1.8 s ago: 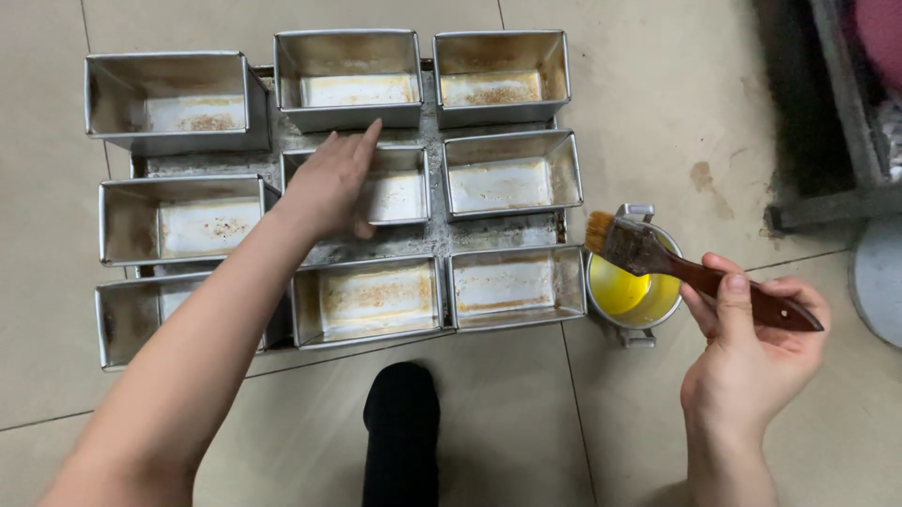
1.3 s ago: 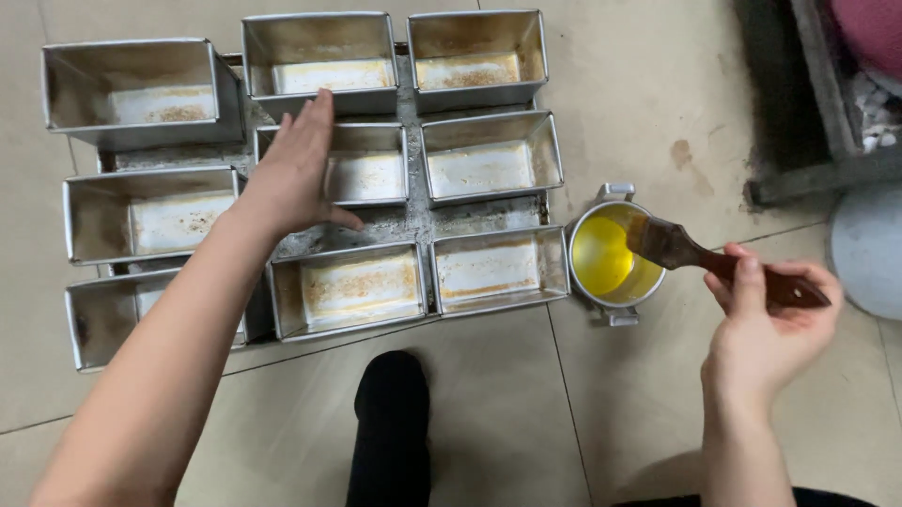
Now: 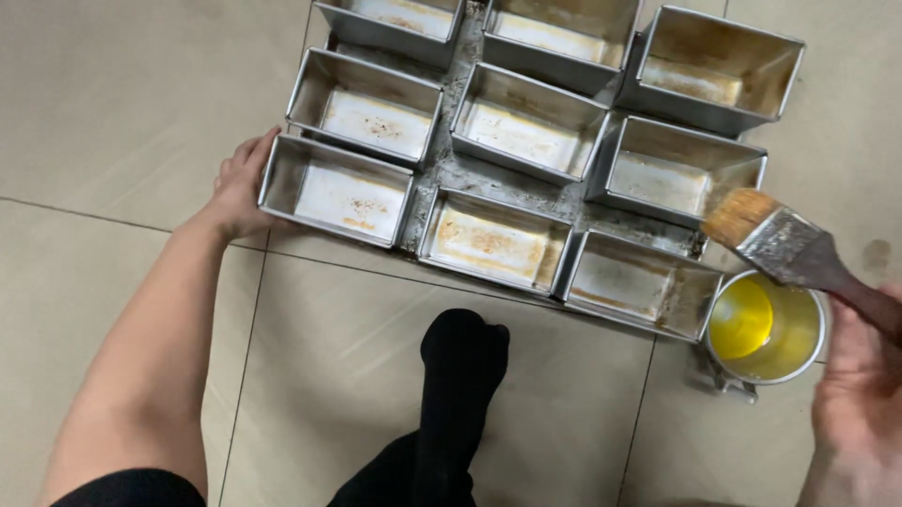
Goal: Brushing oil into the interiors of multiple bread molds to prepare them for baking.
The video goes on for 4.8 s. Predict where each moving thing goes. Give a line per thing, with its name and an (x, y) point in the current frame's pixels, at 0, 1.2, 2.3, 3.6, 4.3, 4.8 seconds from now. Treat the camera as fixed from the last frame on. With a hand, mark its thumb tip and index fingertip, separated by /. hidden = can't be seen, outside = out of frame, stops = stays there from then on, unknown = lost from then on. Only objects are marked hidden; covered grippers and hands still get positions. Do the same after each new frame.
wooden-handled pastry brush: (839, 279) (362, 236) (477, 290) (527, 242) (531, 289) (533, 249)
metal loaf mold: (338, 192) (327, 200) (404, 212) (416, 240) (465, 277) (473, 285)
left hand: (294, 226)/(269, 129) (349, 289)/(270, 184) (402, 298)/(381, 216) (460, 315)/(396, 210) (456, 317)/(429, 222) (464, 322)/(443, 236)
right hand: outside/(897, 298) (410, 219)/(429, 211) (491, 298)/(495, 302) (540, 233)/(551, 230) (559, 291)/(562, 288) (534, 276)/(541, 269)

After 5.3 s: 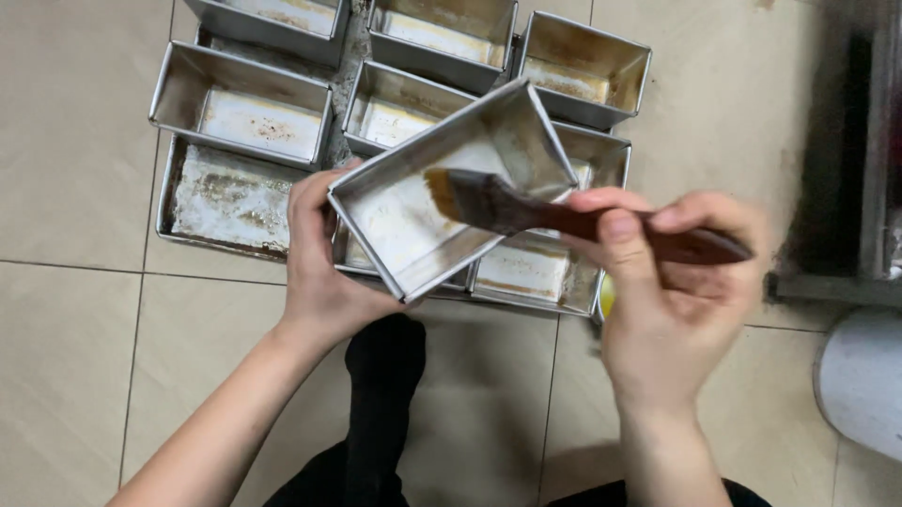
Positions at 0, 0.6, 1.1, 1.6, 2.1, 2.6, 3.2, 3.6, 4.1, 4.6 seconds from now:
wooden-handled pastry brush: (578, 223) (454, 249) (684, 233) (677, 237) (661, 253) (663, 258) (661, 254) (676, 249) (752, 265) (677, 282)
metal loaf mold: (451, 193) (465, 187) (238, 203) (267, 168) (261, 191) (265, 187) (321, 250) stops
metal loaf mold: (244, 106) (244, 106) (244, 106) (244, 106) (244, 106) (244, 106) (244, 106) (284, 89) (84, 8) (558, 281)
left hand: (433, 276)/(355, 172) (403, 275)/(351, 205) (219, 271)/(133, 173) (193, 211)/(177, 131) (303, 259)/(352, 161) (348, 282)/(383, 160) (397, 270)/(410, 149) (190, 45)/(168, 71) (36, 40)/(20, 52) (440, 225)/(425, 246)
right hand: (617, 211)/(658, 214) (471, 240)/(492, 237) (732, 235)/(764, 234) (718, 237)/(752, 246) (702, 248)/(736, 255) (704, 257)/(734, 263) (705, 252)/(733, 262) (717, 249)/(745, 259) (790, 262)/(811, 268) (676, 276)/(690, 276)

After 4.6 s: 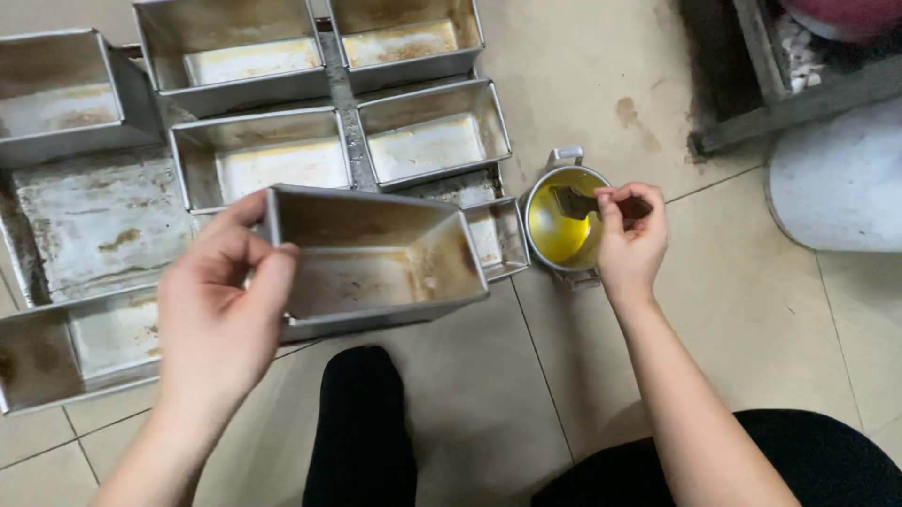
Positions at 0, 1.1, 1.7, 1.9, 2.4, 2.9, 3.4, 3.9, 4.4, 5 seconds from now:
wooden-handled pastry brush: (598, 206) (564, 166) (492, 203) (503, 202) (519, 187) (526, 207) (532, 166) (535, 160) (516, 185) (598, 146)
metal loaf mold: (369, 263) (500, 203) (478, 177) (459, 199) (420, 177) (413, 155) (381, 151) (368, 188) (372, 200) (368, 216)
left hand: (275, 245)/(270, 270) (413, 221)/(391, 245) (403, 215)/(377, 234) (415, 216)/(387, 237) (395, 287)/(400, 166) (364, 240)/(383, 162) (385, 244)/(407, 169) (419, 277)/(412, 175) (466, 293)/(401, 161) (404, 270)/(325, 132)
right hand: (595, 199)/(606, 195) (564, 153)/(585, 149) (513, 190)/(538, 183) (530, 184)/(553, 176) (549, 169)/(581, 155) (527, 229)/(550, 230) (540, 185)/(551, 185) (541, 158)/(558, 145) (522, 178)/(540, 167) (578, 172)/(594, 166)

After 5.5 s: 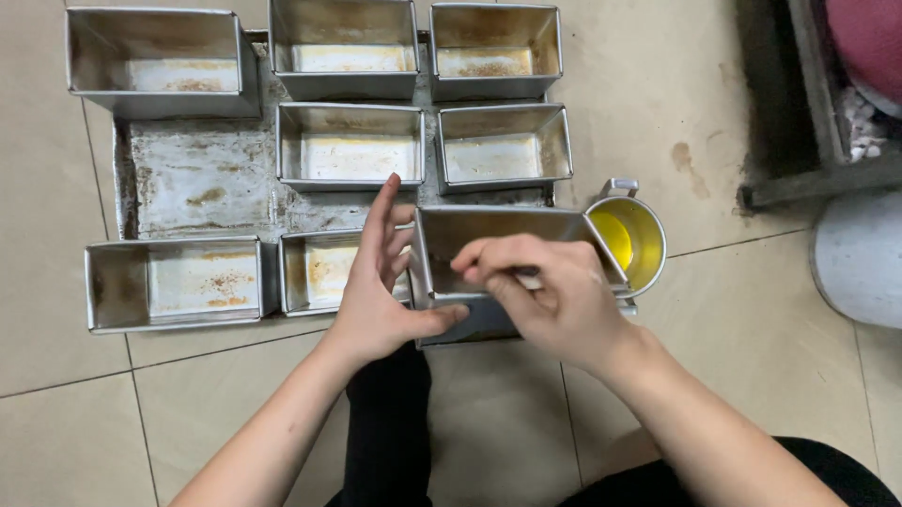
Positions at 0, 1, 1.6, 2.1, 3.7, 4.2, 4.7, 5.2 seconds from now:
wooden-handled pastry brush: (500, 269) (442, 247) (613, 195) (685, 212) (706, 232) (722, 268) (626, 246) (735, 232)
metal loaf mold: (510, 263) (412, 192) (120, 135) (116, 125) (161, 152) stops
metal loaf mold: (161, 61) (161, 61) (161, 61) (161, 61) (130, 19) (145, 55) hidden hidden
left hand: (456, 315)/(385, 177) (384, 284)/(250, 217) (157, 255)/outside (79, 211)/(41, 43) (115, 120)/outside (65, 150)/outside unknown
right hand: (501, 264)/(507, 259) (477, 231)/(509, 215) (662, 190)/(698, 195) (722, 212)/(753, 216) (743, 235)/(773, 236) (755, 269)/(785, 275) (637, 241)/(658, 236) (767, 230)/(801, 239)

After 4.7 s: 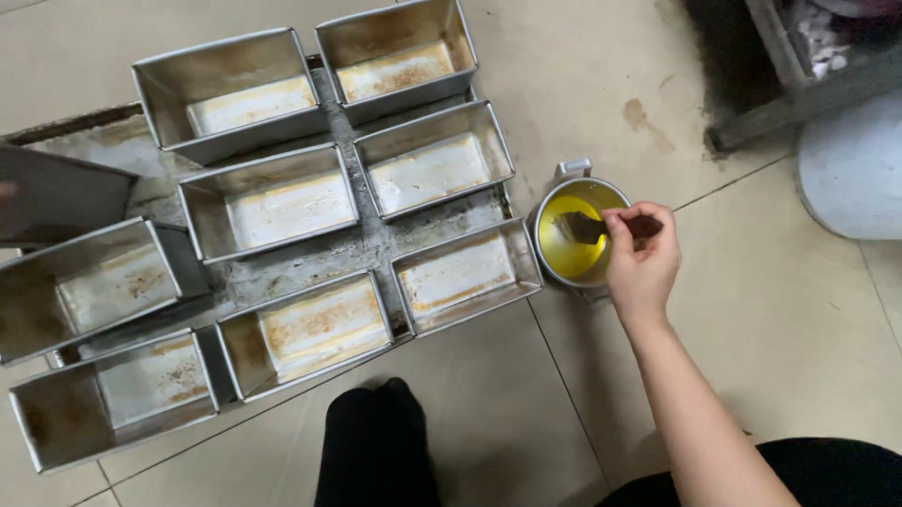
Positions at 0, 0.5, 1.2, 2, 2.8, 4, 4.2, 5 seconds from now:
wooden-handled pastry brush: (603, 227) (707, 197) (528, 149) (538, 217) (589, 186) (469, 251) (529, 144) (417, 241)
metal loaf mold: hidden hidden (383, 162) (389, 182) (408, 192) (452, 231) (439, 226) (336, 151)
right hand: (614, 219)/(634, 211) (739, 190)/(777, 193) (522, 147)/(540, 149) (545, 246)/(554, 255) (575, 188)/(596, 192) (483, 232)/(491, 235) (528, 168)/(563, 167) (433, 231)/(458, 224)

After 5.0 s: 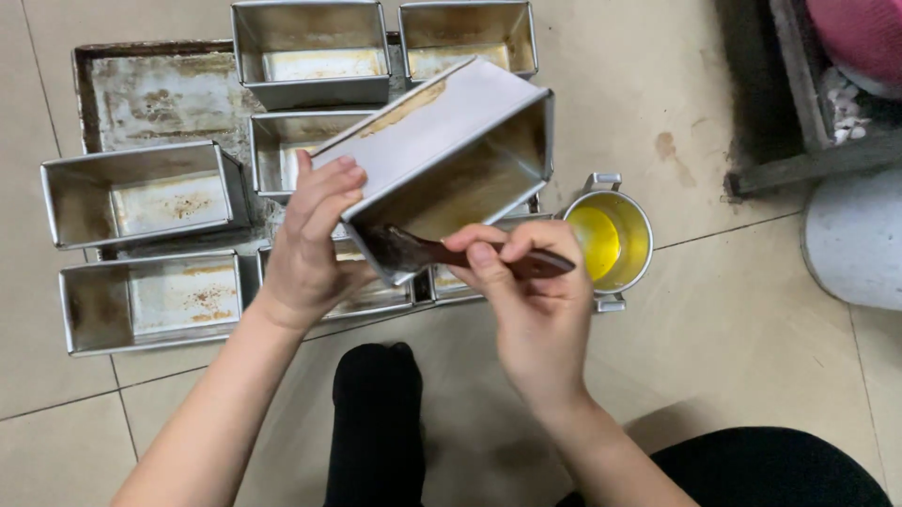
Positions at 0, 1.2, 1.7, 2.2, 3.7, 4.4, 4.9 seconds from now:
wooden-handled pastry brush: (465, 256) (609, 263) (609, 263) (609, 263) (609, 263) (609, 263) hidden
metal loaf mold: (141, 194) (141, 194) (141, 194) (141, 194) (141, 194) (141, 194) (187, 177)
metal loaf mold: (440, 166) (174, 130) (159, 116) (157, 131) (118, 56) stops
metal loaf mold: (293, 148) (293, 148) (293, 148) (293, 148) (353, 182) (345, 176) (389, 167)
metal loaf mold: (472, 161) (472, 161) (472, 161) (472, 161) (501, 179) (496, 163) (535, 163)
left hand: (394, 249)/(347, 194) (138, 185)/(74, 90) (82, 140)/(76, 146) (90, 149)/(95, 163) (348, 241)/(340, 131) (333, 232)/(324, 120) (230, 239)/(226, 137)
right hand: (488, 250)/(515, 248) (690, 289)/(724, 278) (612, 164)/(615, 158) (580, 105)/(600, 104) (572, 136)/(575, 148) (568, 159)/(571, 158) (596, 203)/(611, 190)

